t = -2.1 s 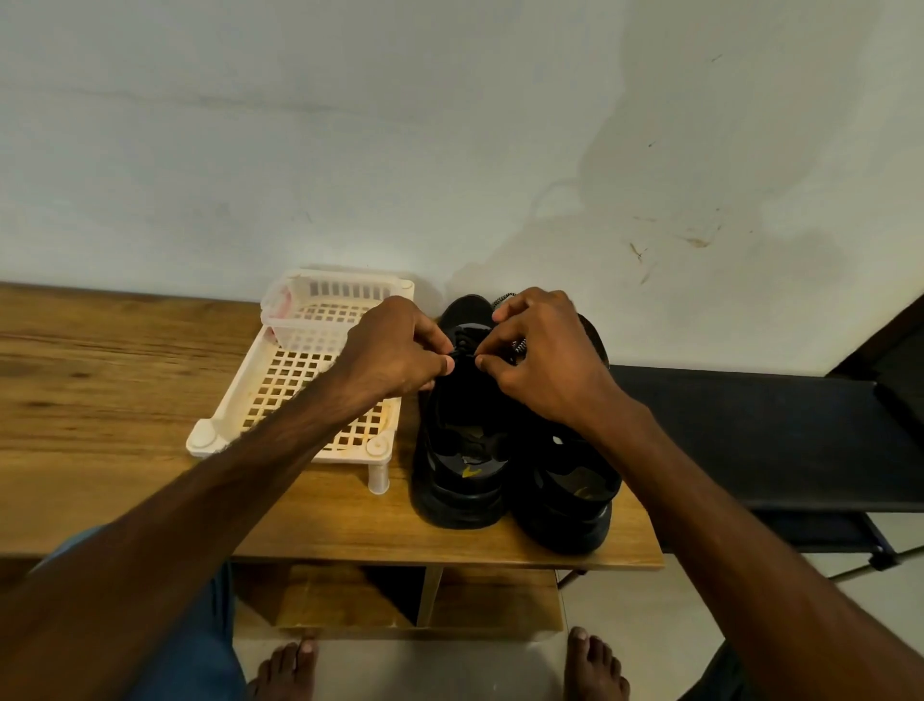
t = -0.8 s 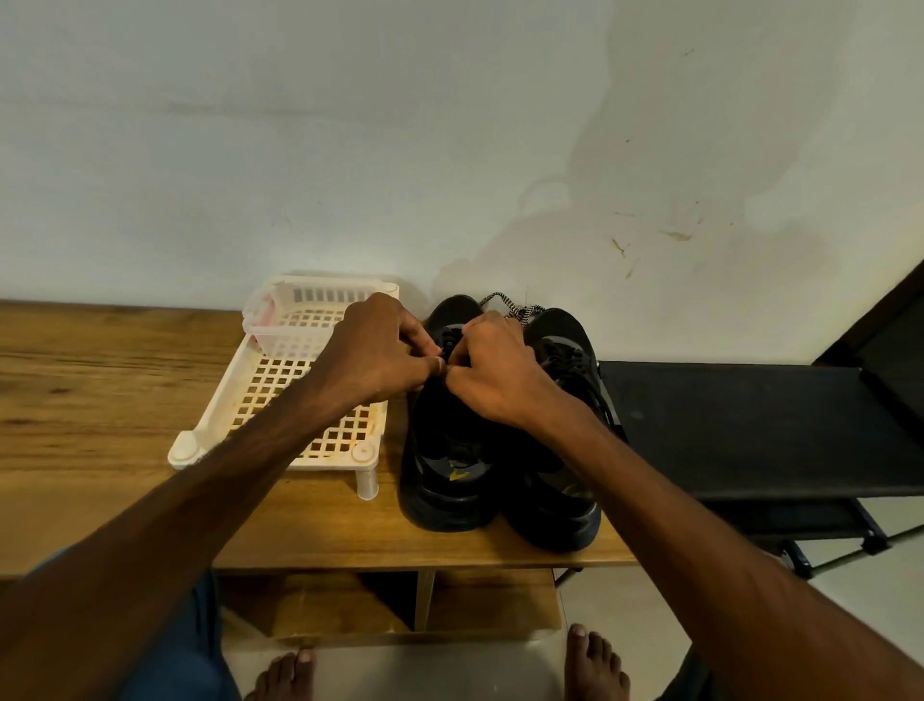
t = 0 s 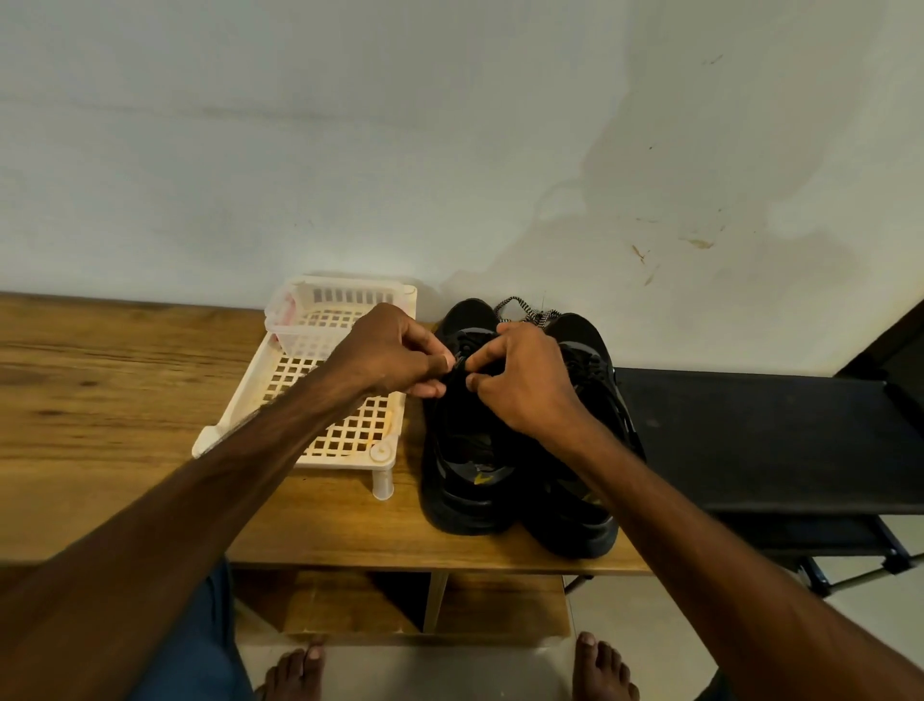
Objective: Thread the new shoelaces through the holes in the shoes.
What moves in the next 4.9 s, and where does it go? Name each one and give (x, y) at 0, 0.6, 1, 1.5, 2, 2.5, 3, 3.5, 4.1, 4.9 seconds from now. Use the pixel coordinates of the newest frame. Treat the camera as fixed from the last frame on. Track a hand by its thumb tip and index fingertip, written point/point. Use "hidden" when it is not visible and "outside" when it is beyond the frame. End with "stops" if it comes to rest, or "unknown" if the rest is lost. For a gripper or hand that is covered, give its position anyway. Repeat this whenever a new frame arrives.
black shoelace: (459, 364) (450, 353) (431, 346) (446, 343) (408, 338) (446, 346) (527, 291) (458, 318) (459, 310) (469, 337)
left hand: (449, 366)/(449, 366) (414, 333)/(423, 337) (391, 274)/(401, 280) (433, 336)/(426, 347) (364, 218)/(373, 237) (426, 327)/(417, 348) (512, 380)/(488, 379) (459, 254)/(443, 296) (444, 246)/(443, 321) (436, 340)/(456, 326)
right hand: (472, 377)/(463, 362) (478, 378)/(475, 365) (500, 337)/(499, 336) (479, 359)/(485, 340) (480, 375)/(520, 343) (487, 379)/(513, 395) (544, 222)/(540, 268) (491, 289)/(478, 279) (473, 298)/(465, 309) (512, 340)/(512, 308)

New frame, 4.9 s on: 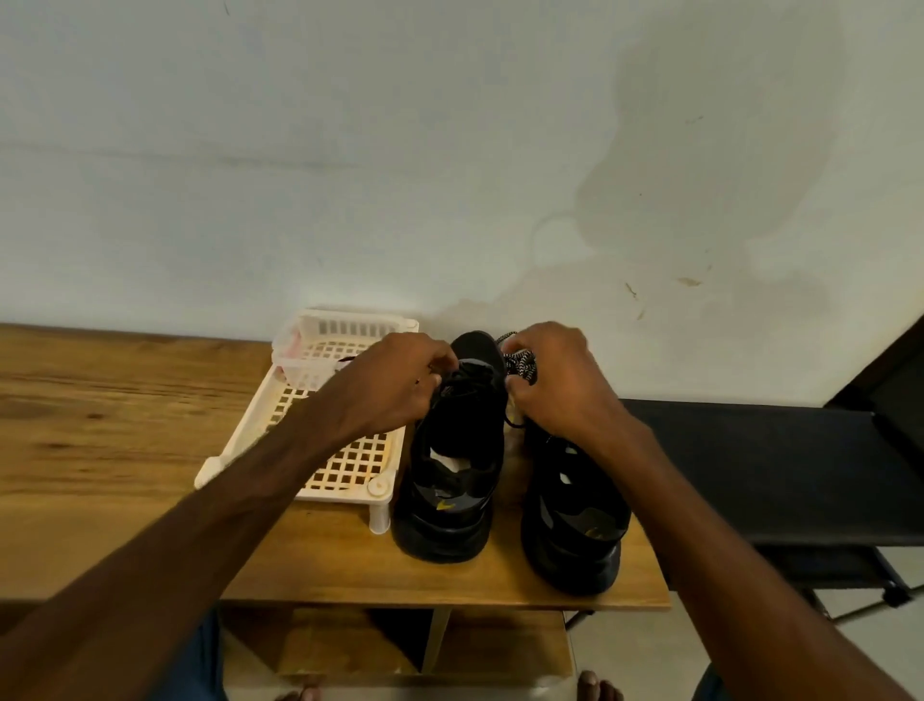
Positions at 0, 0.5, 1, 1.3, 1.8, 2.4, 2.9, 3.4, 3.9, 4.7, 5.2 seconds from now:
black shoelace: (471, 371) (468, 368) (477, 361) (474, 366) (480, 369) (466, 368) (491, 363) (481, 374) (481, 374) (471, 391) (479, 391)
left hand: (439, 374)/(458, 360) (439, 352)/(451, 365) (477, 343)/(475, 365) (483, 380)/(482, 371) (484, 373)/(494, 364) (465, 367)/(463, 391) (468, 363)/(468, 386) (473, 357)/(470, 380) (466, 367)/(451, 373) (444, 388)/(454, 389) (462, 380)/(446, 395)
right hand: (511, 375)/(511, 343) (484, 387)/(486, 381) (487, 367)/(483, 377) (496, 354)/(483, 361) (476, 363)/(481, 373) (468, 374)/(475, 373) (527, 342)/(527, 362) (475, 393)/(493, 370) (502, 377)/(506, 381) (492, 401)/(492, 398) (499, 397)/(499, 394)

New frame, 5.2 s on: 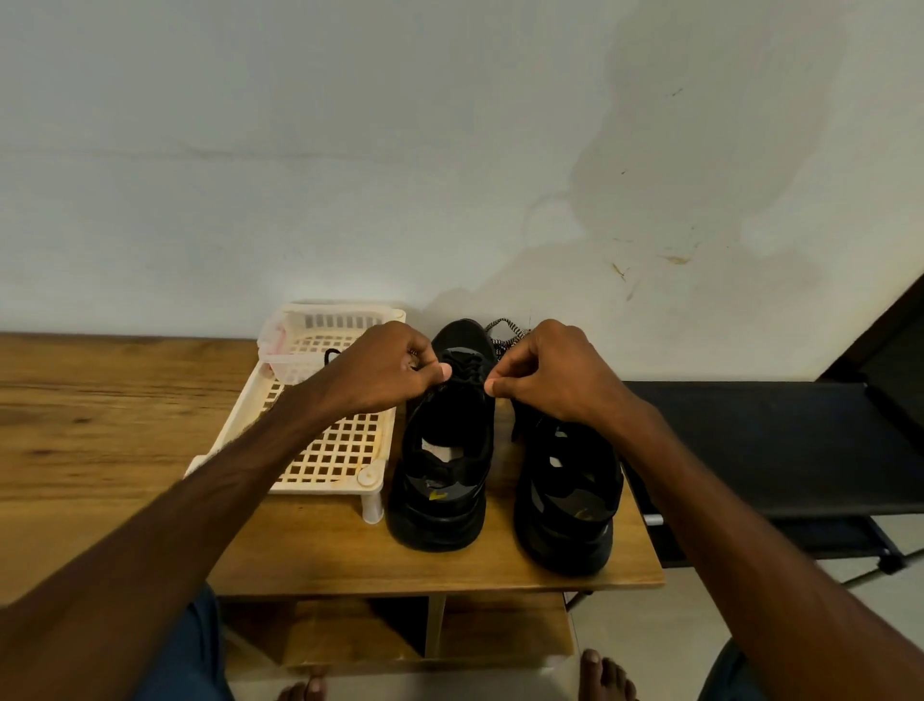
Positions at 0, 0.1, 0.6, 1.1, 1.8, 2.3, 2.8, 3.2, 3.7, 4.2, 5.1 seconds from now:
black shoelace: (466, 379) (467, 381) (467, 379) (448, 373) (465, 369) (472, 368) (459, 356) (472, 369) stops
left hand: (450, 368)/(434, 384) (441, 366)/(425, 386) (451, 357)/(450, 378) (479, 386)/(466, 385) (470, 378)/(468, 372) (475, 370)/(481, 360) (472, 373)/(471, 370) (463, 365)/(468, 368) stops
right hand: (487, 384)/(487, 381) (492, 386)/(494, 382) (485, 385)/(485, 392) (465, 362)/(454, 367) (481, 359)/(463, 358) (479, 362)/(472, 364) (450, 298)/(454, 255) (483, 379)/(478, 371) (488, 354)/(489, 357) (491, 369)/(491, 372) (478, 381)/(481, 377)

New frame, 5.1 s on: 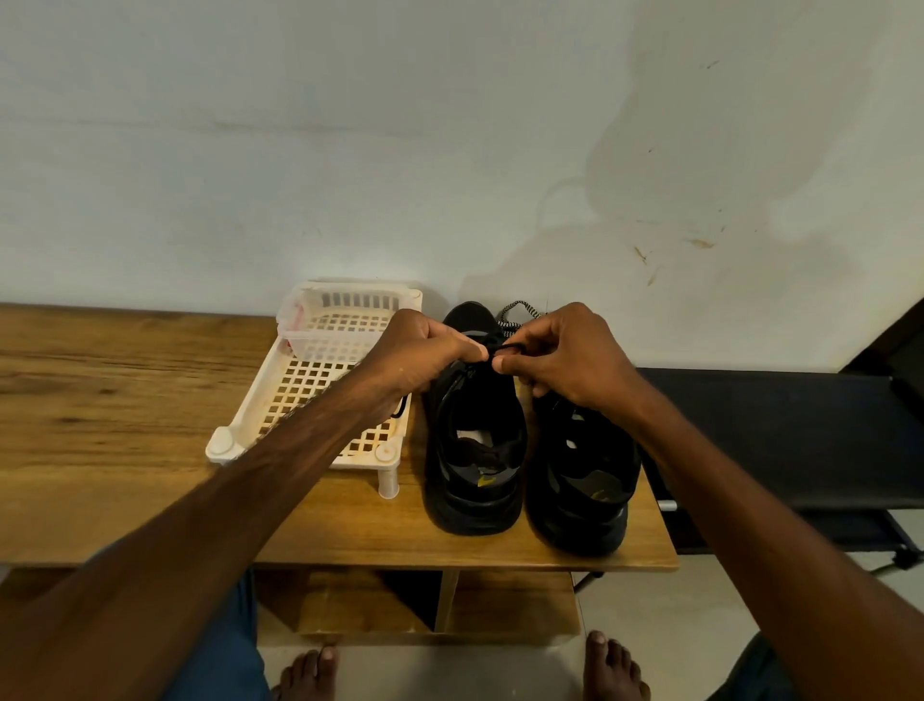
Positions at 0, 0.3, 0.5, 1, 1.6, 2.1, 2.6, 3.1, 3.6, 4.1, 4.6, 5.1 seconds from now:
black shoelace: (492, 353) (493, 354) (485, 354) (473, 357) (489, 359) (486, 351) (486, 352) (489, 353) (481, 355) (481, 362) stops
left hand: (482, 349)/(479, 349) (483, 348)/(480, 349) (484, 351)/(484, 350) (461, 354)/(478, 354) (490, 360)/(483, 356) (495, 357)/(481, 358) (478, 355)/(482, 348) (487, 353)/(486, 347) (456, 343)/(454, 344) (453, 354)/(453, 354) (469, 359)/(469, 358) (454, 363)/(450, 363)
right hand: (497, 361)/(500, 357) (502, 367)/(502, 359) (487, 364)/(484, 345) (495, 351)/(490, 344) (494, 350)/(484, 337) (498, 351)/(488, 342) (491, 356)/(492, 346) (493, 355)/(497, 346) (514, 364)/(507, 365) (518, 383)/(513, 384) (487, 371)/(490, 364) (497, 372)/(507, 374)

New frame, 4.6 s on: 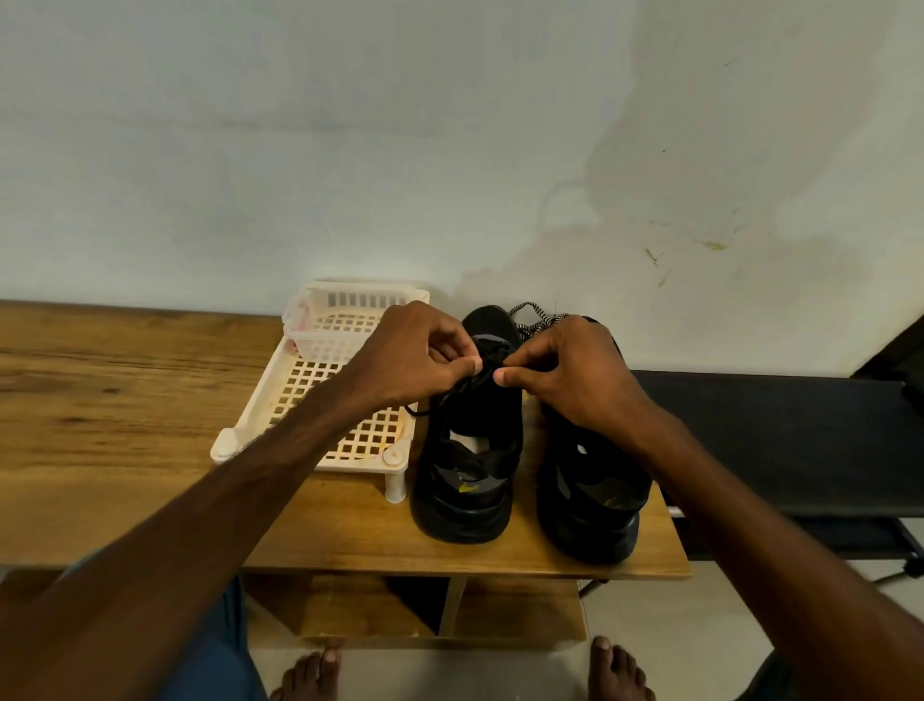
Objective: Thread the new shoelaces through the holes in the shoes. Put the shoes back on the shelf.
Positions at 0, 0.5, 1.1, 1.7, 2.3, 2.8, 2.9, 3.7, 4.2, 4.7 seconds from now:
black sneaker: (472, 426) (472, 426) (472, 426) (472, 426) (472, 426) (472, 426) (472, 426) (472, 426) (472, 426) (492, 444)
black shoelace: (488, 369) (486, 369) (486, 364) (477, 359) (479, 365) (468, 362) (479, 366) (469, 366) (489, 374) (489, 374)
left hand: (479, 362)/(479, 360) (463, 365)/(460, 365) (464, 358)/(460, 348) (474, 363)/(469, 336) (481, 372)/(479, 359) (449, 356)/(453, 340) (473, 375)/(478, 339) (451, 361)/(451, 354) (477, 386)/(485, 340) (520, 465)/(491, 445)
right hand: (498, 374)/(500, 366) (507, 375)/(518, 377) (506, 380)/(514, 378) (475, 374)/(477, 350) (489, 374)/(488, 364) (491, 376)/(491, 362) (492, 376)/(491, 362) (494, 377)/(493, 362) (567, 376)/(563, 360) (583, 516)/(606, 454)

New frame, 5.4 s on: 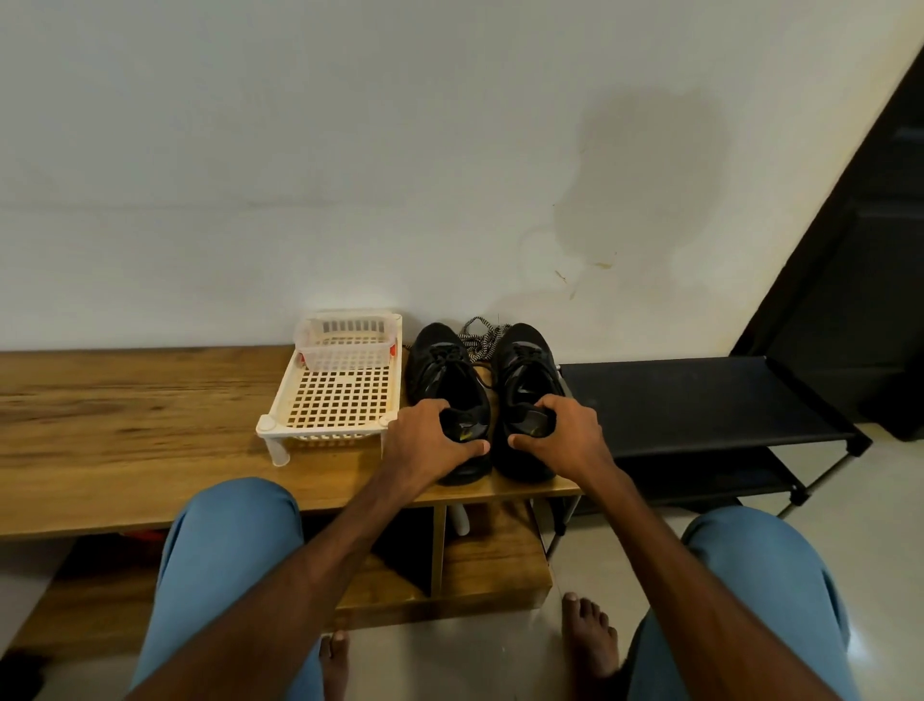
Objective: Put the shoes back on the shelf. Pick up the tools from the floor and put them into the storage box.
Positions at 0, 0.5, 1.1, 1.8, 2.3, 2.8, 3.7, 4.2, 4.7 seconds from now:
black sneaker: (448, 399) (458, 408) (595, 399) (705, 539) (653, 504) (621, 498) (612, 495) stops
black sneaker: (527, 399) (529, 406) (693, 410) (781, 551) (713, 506) (665, 496) stops
left hand: (491, 441)/(454, 411) (494, 458)/(462, 430) (628, 499)/(594, 455) (744, 608)/(707, 566) (682, 540)/(651, 512) (646, 503)/(618, 480) (741, 626)/(745, 615) outside outside
right hand: (513, 439)/(527, 416) (519, 457)/(537, 437) (674, 492)/(712, 479) (763, 593)/(791, 585) (696, 528)/(718, 516) (657, 497)/(669, 480) (754, 636)/(775, 620) outside outside

